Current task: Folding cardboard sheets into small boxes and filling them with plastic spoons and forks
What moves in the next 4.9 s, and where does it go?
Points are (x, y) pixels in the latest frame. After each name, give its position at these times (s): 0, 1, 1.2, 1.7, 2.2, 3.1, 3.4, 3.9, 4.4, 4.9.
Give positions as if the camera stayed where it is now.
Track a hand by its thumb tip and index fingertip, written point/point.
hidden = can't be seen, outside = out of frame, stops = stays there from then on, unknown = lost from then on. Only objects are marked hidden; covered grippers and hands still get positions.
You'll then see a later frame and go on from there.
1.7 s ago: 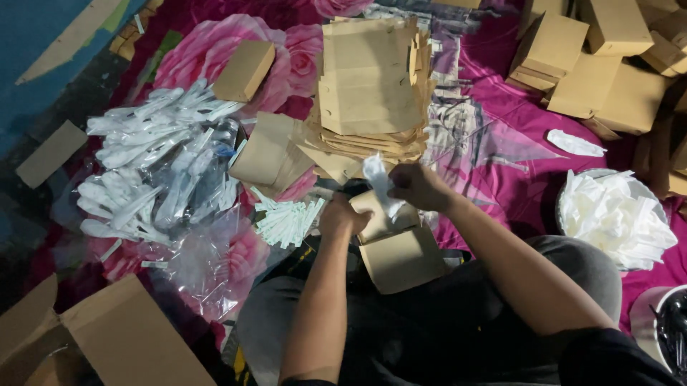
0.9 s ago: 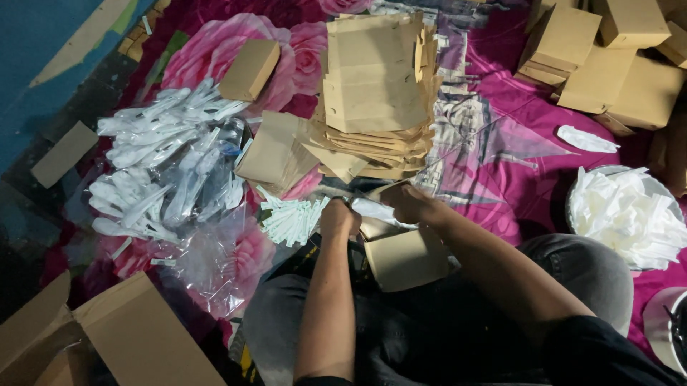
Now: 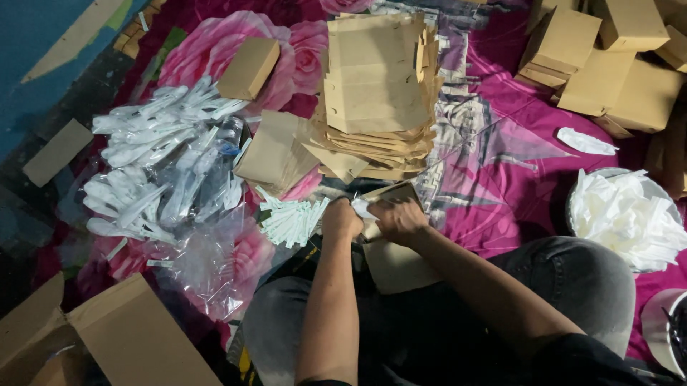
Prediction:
small brown cardboard box: (395, 236) (397, 236) (398, 236) (397, 236) (403, 241) (399, 232) (404, 223) (395, 212) stops
white plastic-wrapped cutlery packet: (366, 209) (376, 213) (375, 214) (389, 217) (389, 217) (389, 217) hidden hidden hidden hidden
left hand: (354, 215)/(349, 210) (359, 210)/(348, 209) (356, 211)/(349, 210) (357, 210)/(349, 212) (362, 204)/(352, 203) (379, 278)/(376, 272) (375, 243)/(363, 241) (370, 215)/(358, 215) (359, 201)/(352, 199) (362, 202)/(355, 198)
right hand: (378, 223)/(370, 211) (393, 203)/(397, 200) (382, 215)/(378, 209) (401, 196)/(402, 194) (481, 199)/(480, 191) (434, 221)/(428, 220) (441, 195)/(436, 202) (420, 187)/(415, 183) (414, 186)/(409, 174) (415, 187)/(409, 175)

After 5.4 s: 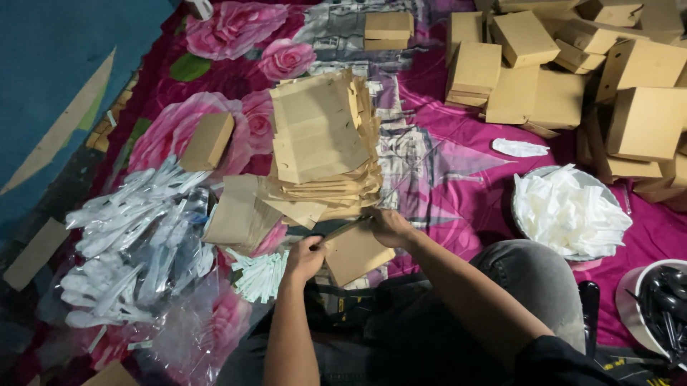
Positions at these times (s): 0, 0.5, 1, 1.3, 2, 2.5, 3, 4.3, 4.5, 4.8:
small brown cardboard box: (356, 252) (362, 261) (364, 263) (365, 268) (369, 271) (368, 270) (371, 268) (364, 267) (369, 267) (374, 273)
left hand: (326, 245)/(324, 240) (335, 251)/(330, 251) (337, 252)/(336, 253) (364, 235)/(365, 232) (373, 236)/(376, 233) (366, 238)/(373, 226) (361, 240)/(372, 231) (350, 255)/(343, 247) (360, 253)/(355, 244) (379, 270)/(375, 263)
right hand: (370, 219)/(365, 215) (372, 233)/(369, 223) (374, 231)/(369, 226) (370, 233)/(366, 228) (374, 242)/(370, 220) (377, 240)/(377, 223) (374, 235)/(376, 230) (381, 236)/(381, 237) (380, 234)/(381, 231) (404, 257)/(399, 249)

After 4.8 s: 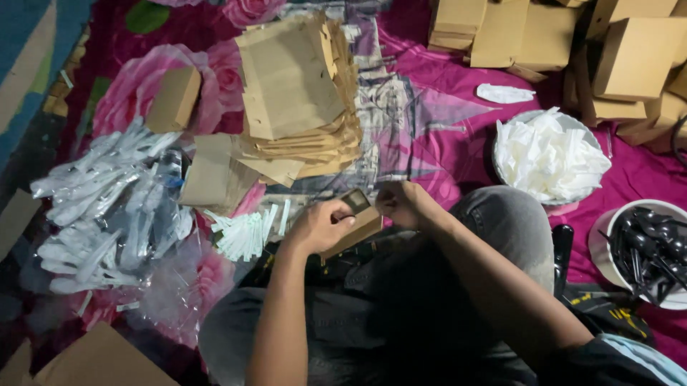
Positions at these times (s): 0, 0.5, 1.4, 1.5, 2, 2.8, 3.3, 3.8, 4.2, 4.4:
left hand: (354, 221)/(351, 215) (385, 224)/(385, 216) (375, 227)/(377, 223) (374, 224)/(374, 219) (382, 239)/(378, 245) (387, 236)/(388, 235) (387, 235)/(388, 234) (382, 235)/(384, 234) (377, 231)/(378, 238) (379, 234)/(380, 238)
right hand: (382, 209)/(377, 201) (389, 220)/(385, 215) (387, 220)/(389, 222) (389, 219)/(387, 219) (389, 235)/(383, 240) (391, 234)/(382, 232) (392, 235)/(385, 234) (386, 237)/(381, 234) stops

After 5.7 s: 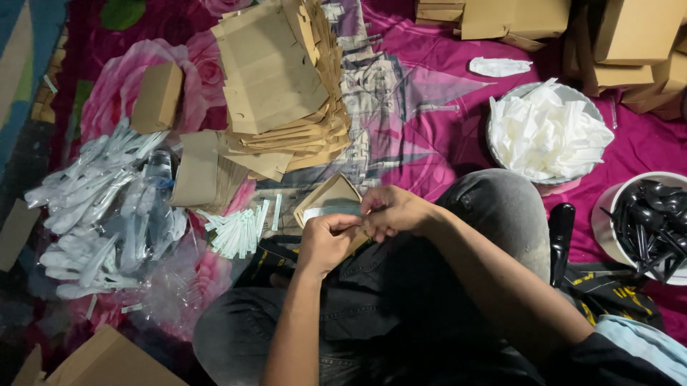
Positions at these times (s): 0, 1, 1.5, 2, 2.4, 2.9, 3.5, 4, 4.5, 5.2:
left hand: (358, 230)/(360, 219) (351, 220)/(353, 216) (349, 231)/(341, 202) (290, 256)/(299, 240) (295, 223)/(297, 193) (299, 210)/(298, 198) (300, 205)/(299, 200) (301, 207)/(303, 202) stops
right hand: (368, 226)/(359, 216) (361, 234)/(353, 214) (366, 222)/(351, 217) (372, 209)/(350, 203) (345, 177)/(340, 165) (337, 174)/(334, 168) (347, 176)/(334, 171) (344, 175)/(333, 170) stops

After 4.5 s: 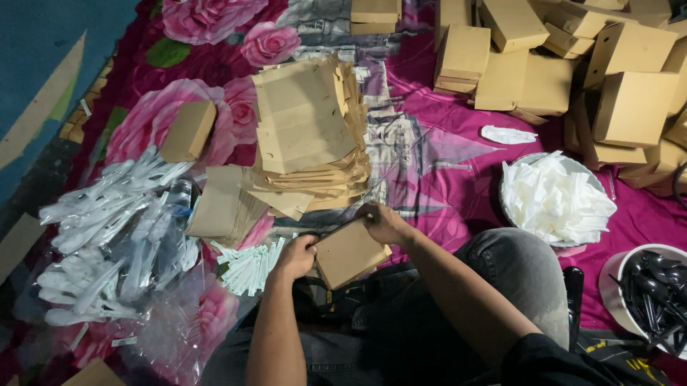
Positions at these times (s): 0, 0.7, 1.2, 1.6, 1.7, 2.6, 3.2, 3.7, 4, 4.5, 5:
right hand: (364, 219)/(354, 215) (361, 222)/(354, 215) (363, 222)/(357, 215) (359, 231)/(356, 218) (361, 233)/(357, 220) (364, 230)/(358, 217) (366, 229)/(362, 219) (365, 229)/(360, 220) (366, 227)/(361, 221) (365, 226)/(363, 216) (370, 223)/(365, 220)

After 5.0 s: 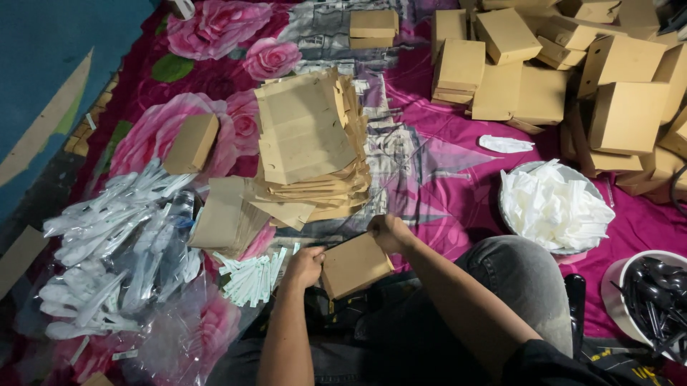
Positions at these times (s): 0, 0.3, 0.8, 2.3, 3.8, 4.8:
small brown cardboard box: (355, 265) (356, 265) (353, 261) (520, 77) stops
left hand: (323, 255)/(327, 249) (325, 254)/(329, 252) (333, 241)/(338, 238) (334, 244)/(326, 231) outside unknown
right hand: (371, 231)/(367, 228) (371, 232)/(366, 230) (365, 232)/(357, 226) (514, 83)/(524, 72) (568, 346)/(564, 304) (666, 308)/(668, 305)

